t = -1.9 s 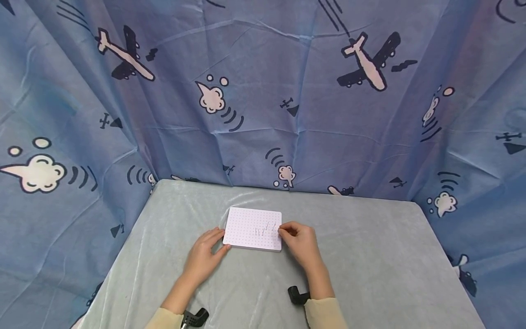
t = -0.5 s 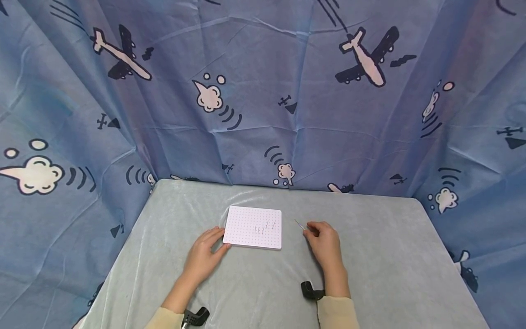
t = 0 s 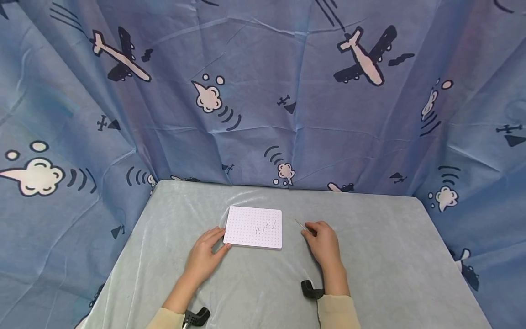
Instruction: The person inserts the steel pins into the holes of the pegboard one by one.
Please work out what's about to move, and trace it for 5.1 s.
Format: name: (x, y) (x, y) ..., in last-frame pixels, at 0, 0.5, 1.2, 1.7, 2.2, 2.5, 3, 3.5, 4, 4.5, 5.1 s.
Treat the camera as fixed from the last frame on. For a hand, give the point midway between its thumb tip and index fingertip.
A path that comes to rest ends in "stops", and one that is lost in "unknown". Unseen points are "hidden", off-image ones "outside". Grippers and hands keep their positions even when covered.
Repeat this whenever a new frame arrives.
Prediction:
thin steel pin: hidden hidden (302, 227) (297, 226) (283, 228) (274, 229) (266, 231) stops
right hand: (312, 228) (312, 229) (313, 227) (309, 226) (293, 226) (284, 229) (276, 231) (274, 231) (274, 231) (277, 231) (304, 227)

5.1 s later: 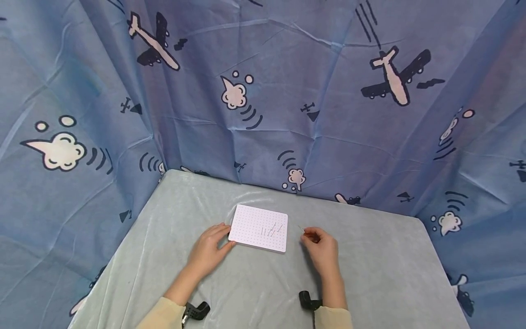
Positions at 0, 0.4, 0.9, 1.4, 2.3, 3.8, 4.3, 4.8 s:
thin steel pin: hidden hidden hidden hidden (309, 239) (279, 232) stops
right hand: (311, 234) (320, 235) (322, 237) (320, 239) (320, 239) (289, 233) stops

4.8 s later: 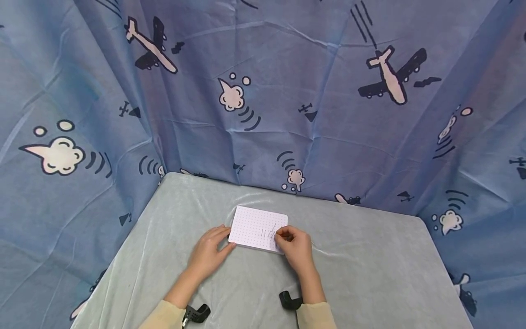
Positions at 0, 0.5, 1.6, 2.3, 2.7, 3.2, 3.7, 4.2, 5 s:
thin steel pin: hidden hidden hidden hidden (304, 237) (302, 237) (305, 234) (305, 230) (284, 229)
right hand: (285, 234) (285, 235) (315, 235) (316, 237) (315, 238) (316, 240) (317, 237) (316, 230) (293, 230)

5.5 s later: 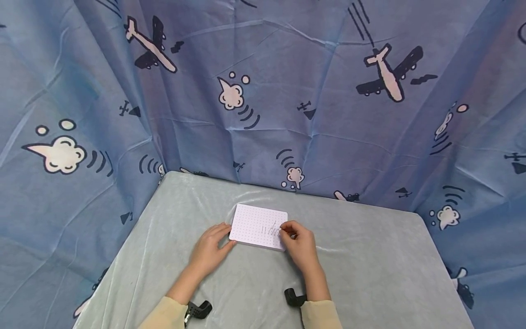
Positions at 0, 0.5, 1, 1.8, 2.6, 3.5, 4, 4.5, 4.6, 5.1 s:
thin steel pin: hidden hidden hidden (304, 235) (302, 235) (307, 233) (292, 232) (279, 234) stops
right hand: (289, 230) (288, 231) (293, 229) (318, 232) (313, 236) (317, 233) (303, 234) (289, 236) stops

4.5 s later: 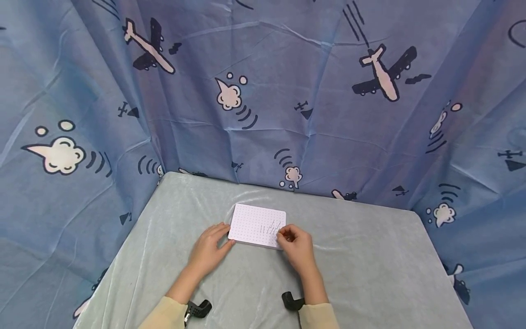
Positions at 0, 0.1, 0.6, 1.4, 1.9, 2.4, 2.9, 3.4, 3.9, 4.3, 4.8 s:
right hand: (288, 235) (287, 235) (285, 234) (284, 235) (288, 235) (306, 232) (308, 232) (305, 232) (304, 232) (303, 231) (297, 232)

